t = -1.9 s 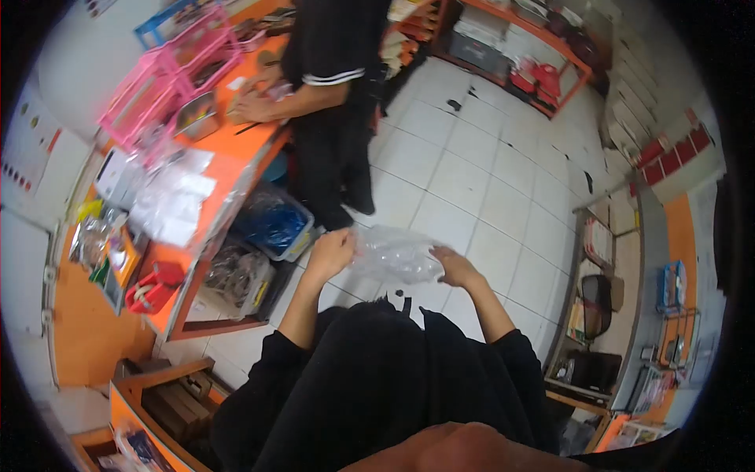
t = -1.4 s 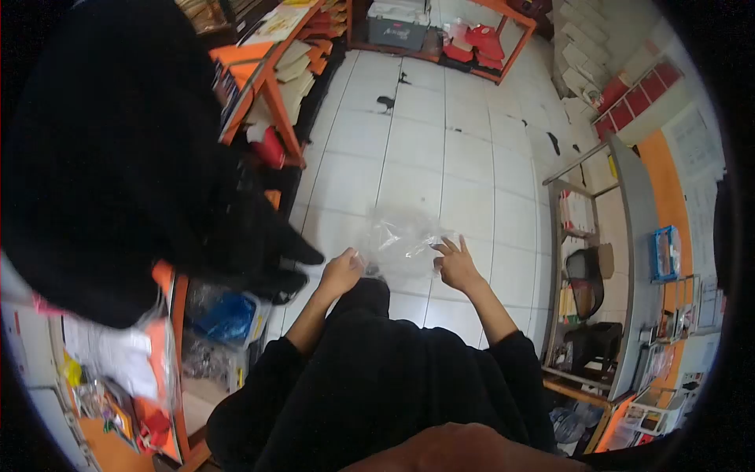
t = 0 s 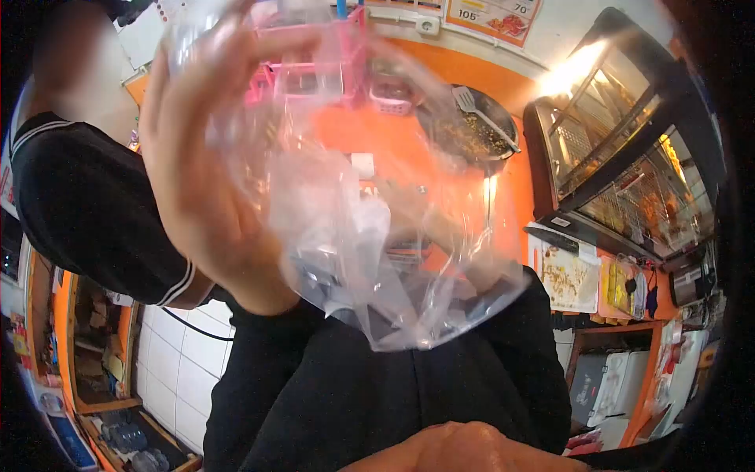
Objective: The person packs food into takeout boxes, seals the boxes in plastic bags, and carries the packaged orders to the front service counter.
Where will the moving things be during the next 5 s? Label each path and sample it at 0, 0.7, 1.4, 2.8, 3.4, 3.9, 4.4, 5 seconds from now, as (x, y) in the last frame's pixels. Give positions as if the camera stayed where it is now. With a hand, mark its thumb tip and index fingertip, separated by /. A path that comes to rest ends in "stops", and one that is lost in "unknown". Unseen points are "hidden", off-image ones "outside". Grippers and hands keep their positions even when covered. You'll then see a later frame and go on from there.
clear plastic bag: (366, 206) (476, 154) (452, 177) (436, 157) (431, 184) (446, 177) (449, 152) (458, 152)
orange and blue takeout box: hidden (572, 202) (449, 148) (467, 161) (474, 177) (474, 177) (479, 172) (479, 182)
orange and blue takeout box: hidden (414, 220) (414, 220) (401, 218) (419, 150) (455, 159) (468, 149) (467, 158)
orange and blue takeout box: hidden hidden hidden (407, 222) (407, 222) (407, 222) (407, 222) (386, 227)
left hand: (247, 106)/(228, 28) (462, 94)/(452, 89) (383, 125)/(376, 113) (378, 124)/(382, 129) (368, 135)/(380, 136) (401, 130)/(403, 126) (406, 92)/(417, 100) (411, 96)/(406, 98)
right hand: (386, 257)/(362, 213) (590, 236)/(561, 153) (444, 175)/(428, 116) (410, 247)/(374, 196) (428, 178)/(412, 124) (467, 190)/(440, 139) (480, 173)/(474, 157) (393, 271)/(366, 215)

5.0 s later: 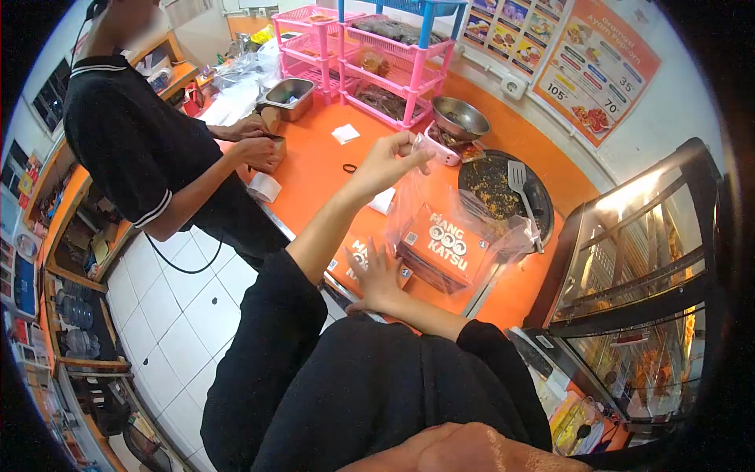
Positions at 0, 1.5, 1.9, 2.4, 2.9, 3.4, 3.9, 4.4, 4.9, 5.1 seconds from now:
clear plastic bag: (454, 230) (436, 261) (440, 259) (450, 259) (447, 259) (454, 254) (458, 239) (394, 232) (361, 235) (360, 239)
orange and blue takeout box: (429, 276) hidden (445, 290) (445, 290) (445, 290) (445, 290) (440, 281) hidden hidden hidden
orange and blue takeout box: (444, 244) (453, 281) (453, 281) (453, 281) (453, 281) (453, 281) (449, 268) hidden hidden hidden
orange and blue takeout box: (366, 265) (456, 231) (455, 239) (458, 241) (458, 241) (459, 234) (457, 232) (396, 237) (371, 246) (370, 248)
white paper receipt: (382, 201) (382, 201) (382, 201) (382, 201) (382, 201) (382, 201) (382, 201) (382, 201) (375, 196) (362, 163)
left hand: (431, 153)/(429, 153) (445, 202)/(445, 182) (453, 236)/(450, 197) (454, 235)/(454, 185) (450, 274)/(462, 194) (429, 262)/(463, 204) (444, 172)/(444, 169) (337, 159)/(338, 148) (306, 184)/(306, 165) (303, 185)/(302, 167)
right hand: (352, 307)/(351, 245) (437, 266)/(445, 211) (452, 295)/(454, 295) (495, 275)/(502, 281) (497, 269)/(497, 262) (526, 229)/(521, 244) (542, 218)/(547, 224) (483, 217)/(493, 203) (376, 197)/(379, 180) (369, 169)/(367, 154)

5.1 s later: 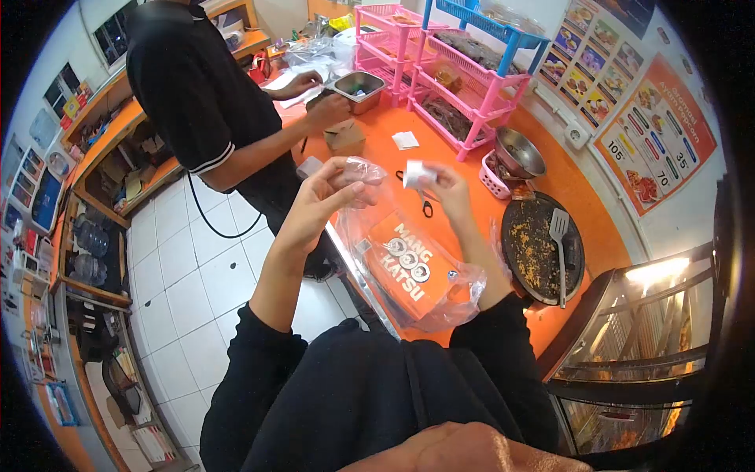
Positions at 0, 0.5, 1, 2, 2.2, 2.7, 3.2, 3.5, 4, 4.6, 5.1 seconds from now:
clear plastic bag: (403, 254) (402, 263) (412, 269) (422, 239) (416, 242) (412, 246) (418, 247) (420, 248) (402, 242) (387, 234) (382, 197)
white paper receipt: (419, 176) (411, 253) (410, 230) stops
left hand: (361, 186)/(364, 168) (379, 204)/(383, 175) (395, 251)/(407, 209) (437, 241)/(454, 208) (427, 236)/(447, 201) (392, 259)/(411, 221) (400, 244)/(413, 226) (403, 289)/(408, 218) (433, 262)/(432, 219) (414, 223)/(423, 198) (404, 183)/(412, 187)
right hand: (424, 184)/(426, 168) (418, 277)/(402, 232) (464, 299)/(459, 274) (449, 236)/(462, 203) (422, 267)/(441, 230) (424, 262)/(425, 249) (415, 255)/(425, 227) (424, 250)/(423, 230) (411, 238)/(410, 222) (388, 204)/(398, 199) (397, 100)/(401, 106)

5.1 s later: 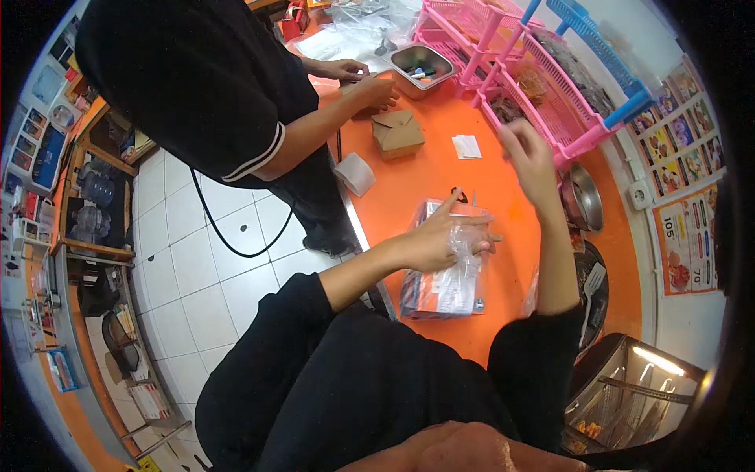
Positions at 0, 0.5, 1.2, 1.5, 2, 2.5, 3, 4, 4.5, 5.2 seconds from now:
clear plastic bag: (448, 260) (442, 249) (443, 249) (442, 243) (442, 244) (438, 242) (440, 247) (441, 258) stops
rectangular steel tray of markers: (421, 68) (422, 65) (452, 114) stops
thin white zip tie: hidden hidden hidden hidden hidden hidden (463, 102) (480, 234) (471, 263) (455, 249)
left hand: (481, 253)/(485, 254) (468, 259)/(468, 249) (447, 255)/(451, 246) (441, 257)/(452, 241) (441, 258)/(458, 245) (446, 256)/(454, 247) (444, 258)/(453, 249) (442, 256)/(448, 248) (448, 255)/(445, 244) (451, 246)/(433, 235)
right hand: (500, 136)/(500, 142) (422, 97)/(425, 74) (451, 122)/(451, 115) (445, 136)/(451, 131) (454, 116)/(453, 111) (450, 111)/(454, 108) (467, 87)/(471, 88) (496, 243)/(495, 237) (475, 271)/(479, 267) (453, 268)/(461, 261)

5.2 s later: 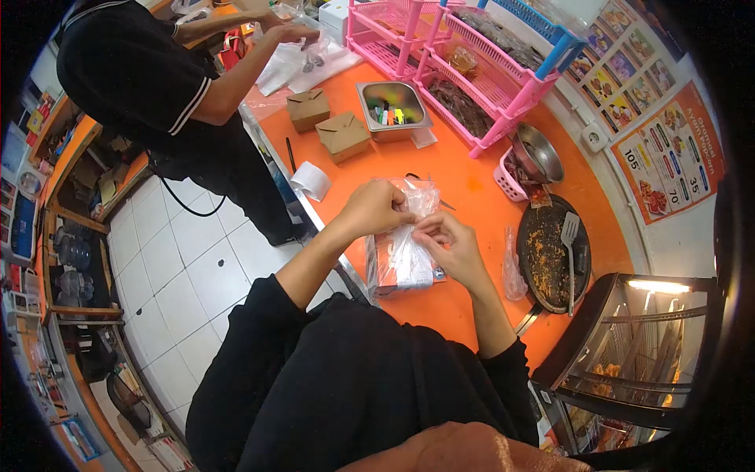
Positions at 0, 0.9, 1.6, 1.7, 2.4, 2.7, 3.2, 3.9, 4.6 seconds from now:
clear plastic bag: (407, 236) (404, 236) (408, 249) (407, 250) (399, 256) (391, 246) (392, 241) (358, 246) (165, 254)
orange and blue takeout box: (406, 240) (406, 240) (401, 250) (400, 251) (398, 250) (392, 242) (397, 237) (371, 244) (191, 252)
white paper receipt: (412, 254) (412, 254) (407, 249) (406, 249) (408, 232) hidden hidden hidden (209, 242)
left hand: (410, 222)/(390, 216) (404, 234)/(403, 223) (401, 247)/(402, 238) (404, 244)/(404, 235) (373, 268)/(376, 261) (229, 343)/(224, 343) (209, 392)/(212, 398) (193, 318)/(193, 317) (192, 341)/(195, 342)
right hand: (416, 240)/(422, 233) (410, 237)/(424, 232) (417, 232)/(431, 228) (418, 232)/(431, 228) (417, 227)/(441, 210) (398, 222)/(430, 205) (415, 199)/(436, 196) (397, 212)/(410, 204) (170, 236)/(170, 231)

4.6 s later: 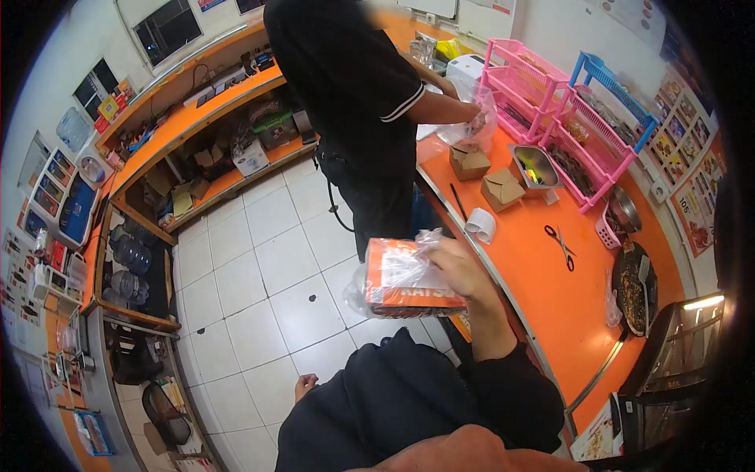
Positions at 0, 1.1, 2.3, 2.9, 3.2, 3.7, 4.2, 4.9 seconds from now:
clear plastic bag: (407, 275) (389, 299) (388, 278) (263, 246) (197, 197) (184, 144) (173, 108) (169, 83)
orange and blue takeout box: (410, 277) (389, 300) (388, 280) (266, 248) (202, 195) (187, 144) (174, 110) (170, 83)
white paper receipt: (405, 270) (390, 295) (391, 276) (263, 249) (202, 195) (187, 143) (177, 104) (173, 80)
left hand: (314, 374)/(313, 375) (380, 317)/(376, 305) (362, 303)/(357, 296) (272, 406)/(273, 408) (208, 314)/(213, 316) (188, 157)/(198, 156) (171, 125)/(181, 127) (173, 101)/(176, 101)
right hand: (426, 255)/(416, 251) (383, 310)/(381, 309) (370, 289)/(365, 288) (261, 236)/(260, 241) (208, 182)/(205, 187) (172, 119)/(172, 122) (165, 85)/(168, 89) (174, 70)/(176, 73)

